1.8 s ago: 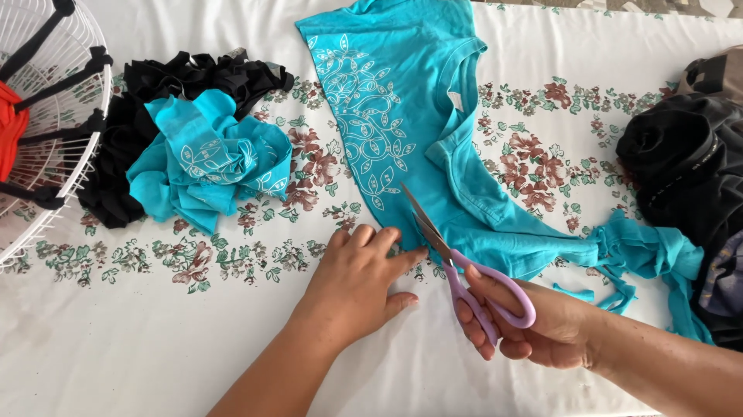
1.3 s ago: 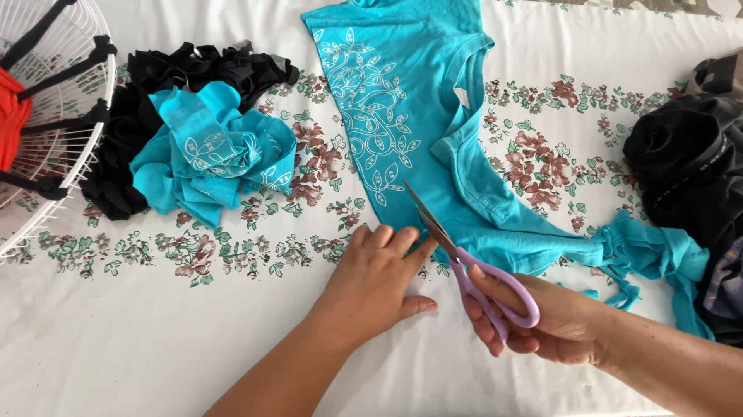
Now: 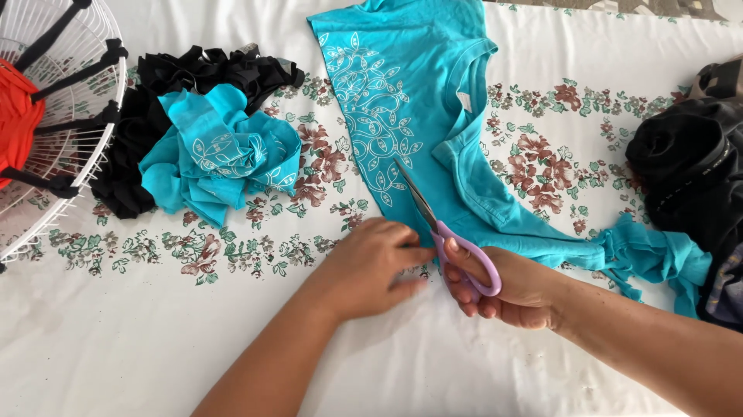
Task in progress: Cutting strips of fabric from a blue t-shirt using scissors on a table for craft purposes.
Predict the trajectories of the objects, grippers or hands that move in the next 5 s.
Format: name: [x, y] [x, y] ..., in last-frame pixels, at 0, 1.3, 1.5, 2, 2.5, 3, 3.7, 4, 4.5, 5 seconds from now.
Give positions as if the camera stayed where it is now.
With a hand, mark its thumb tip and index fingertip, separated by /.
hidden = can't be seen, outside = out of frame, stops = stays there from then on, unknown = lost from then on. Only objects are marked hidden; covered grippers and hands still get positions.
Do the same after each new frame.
purple-handled scissors: [438, 228] [428, 199] [428, 203] [424, 209] [421, 198] [414, 167] [413, 172] [409, 171] [400, 155] [395, 136]
left hand: [425, 285]/[425, 261] [424, 278]/[429, 252] [424, 278]/[429, 253] [389, 218]/[399, 190] [417, 245]/[413, 205] [412, 245]/[414, 205] [411, 250]/[413, 207] [412, 249]/[412, 212] [411, 253]/[412, 212] [415, 258]/[419, 211]
right hand: [445, 235]/[458, 279] [437, 196]/[442, 252] [438, 202]/[444, 252] [428, 220]/[435, 263] [422, 208]/[432, 253] [419, 172]/[426, 220] [419, 173]/[426, 221] [414, 176]/[422, 219] [407, 151]/[416, 198] [402, 131]/[406, 182]

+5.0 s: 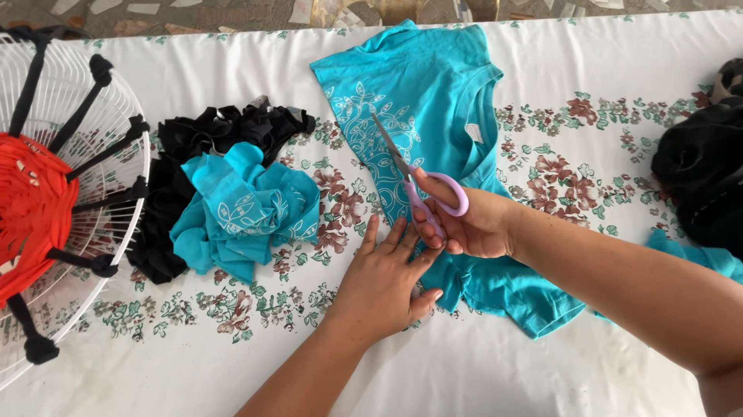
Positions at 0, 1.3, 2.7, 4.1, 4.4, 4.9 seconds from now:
purple-handled scissors: [407, 173] [387, 145] [366, 111] [363, 98] [363, 99] [369, 104]
blue t-shirt: [441, 151] [441, 151] [441, 151] [444, 166] [446, 169] [449, 170]
left hand: [440, 292]/[439, 242] [442, 302]/[444, 247] [448, 308]/[450, 254] [324, 74]/[315, 79] [326, 65]/[311, 66] [328, 76]/[303, 67]
right hand: [415, 168]/[424, 216] [395, 139]/[400, 191] [370, 104]/[381, 150] [369, 94]/[374, 145] [370, 94]/[373, 145] [366, 108]/[385, 150]

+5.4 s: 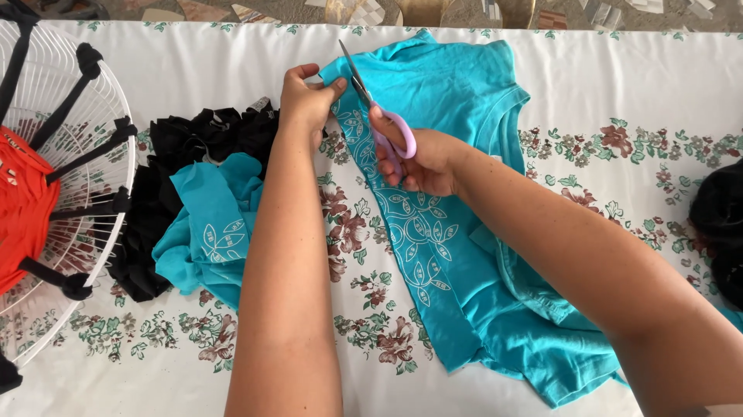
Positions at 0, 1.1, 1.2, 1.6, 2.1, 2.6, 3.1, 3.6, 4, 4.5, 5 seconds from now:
purple-handled scissors: [373, 107] [417, 94] [470, 105] [532, 238] [578, 276] [485, 326] [477, 328] [469, 327] [465, 340] [464, 342] [465, 334]
blue t-shirt: [464, 199] [470, 217] stops
blue patterned fabric strip: hidden [392, 221] [397, 240] [460, 316] [477, 342] [443, 368] [439, 357] [431, 350] [410, 360] [390, 376] [386, 373]
left hand: [341, 85]/[315, 71] [344, 90]/[346, 81] [379, 104]/[379, 102] [485, 336]/[457, 285] [503, 361]/[493, 347] [430, 309]/[428, 316] [432, 311]/[433, 312] [421, 298]/[425, 303] [393, 299]/[394, 311] [386, 310]/[385, 327] [390, 317]/[392, 316]
right hand: [379, 103]/[383, 158] [413, 113]/[404, 157] [428, 151]/[433, 167] [482, 319]/[493, 293] [508, 333]/[521, 313] [490, 397]/[478, 365] [475, 400]/[468, 363] [471, 397]/[476, 385] [463, 402]/[487, 399] [465, 400]/[488, 401] [466, 391]/[492, 393]

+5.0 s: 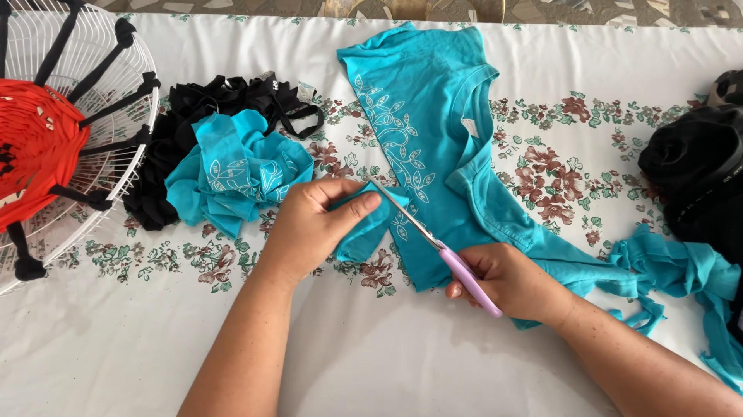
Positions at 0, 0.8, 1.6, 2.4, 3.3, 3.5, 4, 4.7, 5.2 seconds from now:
purple-handled scissors: [442, 249] [442, 252] [448, 256] [459, 210] [527, 197] [509, 200] [552, 198] [562, 196] [533, 193]
blue patterned fabric strip: [367, 227] [367, 228] [363, 239] [398, 328] stops
blue patterned fabric strip: [424, 263] [424, 263] [424, 263] [424, 263] [475, 246] [466, 248] [460, 249] [465, 253] [440, 281]
left hand: [373, 198]/[375, 203] [372, 200]/[375, 202] [376, 225]/[374, 225] [385, 207]/[349, 191] [479, 282]/[450, 199] [474, 253]/[474, 215] [458, 245]/[463, 215] [488, 274]/[471, 224] [458, 248]/[460, 253]
right hand: [442, 296]/[466, 299] [442, 300]/[467, 301] [451, 301]/[480, 303] [461, 247]/[472, 267] [467, 252]/[480, 240] [461, 252]/[479, 254] [481, 245]/[505, 230] [478, 243]/[506, 226] [464, 256]/[486, 230]

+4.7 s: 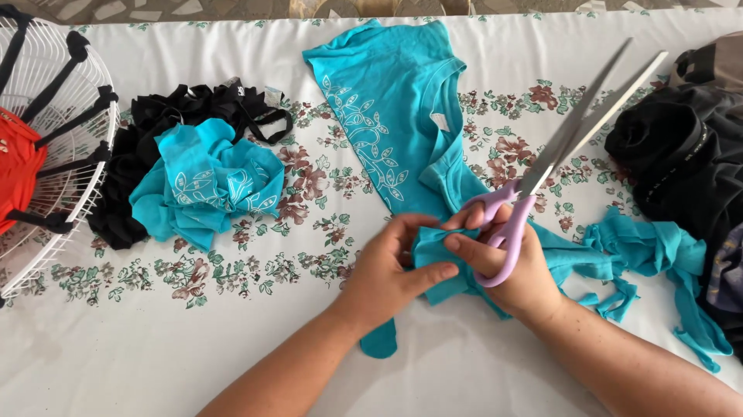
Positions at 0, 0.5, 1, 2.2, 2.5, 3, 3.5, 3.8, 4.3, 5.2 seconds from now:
purple-handled scissors: [522, 192] [495, 190] [449, 211] [407, 258] [406, 259] [413, 252] [414, 252] [414, 253] [414, 252] [416, 268]
blue patterned fabric strip: [434, 255] [410, 284] [359, 240] [324, 236] [304, 242] [311, 255] [301, 255] [303, 264] [300, 269] [306, 281]
left hand: [456, 275]/[438, 226] [424, 250]/[428, 256] [370, 200]/[372, 212] [312, 186]/[327, 180] [303, 183]/[316, 184] [330, 191]/[343, 196] [317, 197]/[332, 207] [333, 208]/[345, 218] [340, 219]/[341, 220] [343, 249]/[341, 244]
right hand: [446, 244]/[472, 225] [432, 258]/[453, 230] [430, 279]/[425, 268] [412, 312]/[420, 311] [409, 304]/[432, 309] [415, 297]/[429, 303] [421, 298]/[444, 302] [417, 300]/[440, 302] [424, 298]/[445, 302] [424, 313]/[449, 313]

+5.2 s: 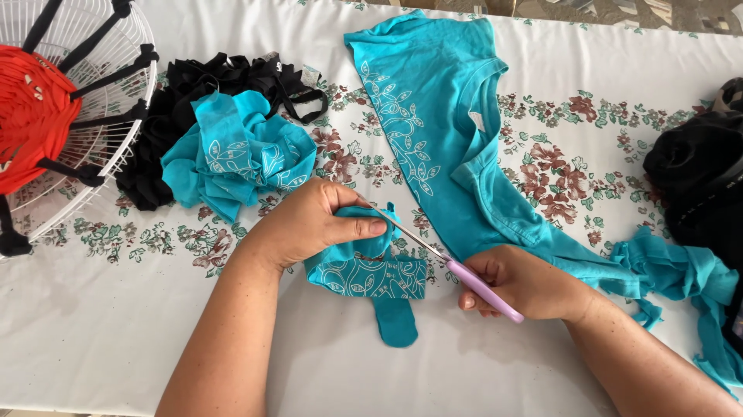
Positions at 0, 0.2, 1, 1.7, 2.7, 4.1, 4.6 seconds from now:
purple-handled scissors: [447, 262] [447, 260] [448, 235] [566, 211] [486, 228] [511, 214] [525, 325]
blue t-shirt: [449, 145] [449, 145] [449, 145] [449, 145] [467, 128] [452, 144] [451, 137]
blue patterned fabric strip: [344, 261] [343, 261] [350, 266] [276, 139] hidden hidden hidden
left hand: [386, 233]/[381, 227] [385, 235]/[383, 226] [384, 242]/[381, 235] [269, 170]/[242, 104] [444, 214]/[427, 211] [458, 265]/[442, 227] [444, 246]/[439, 241]
right hand: [452, 308]/[476, 310] [452, 306]/[479, 310] [454, 282]/[470, 289] [577, 273]/[576, 253] [493, 258]/[503, 246] [486, 267]/[495, 256] [541, 373]/[560, 397]

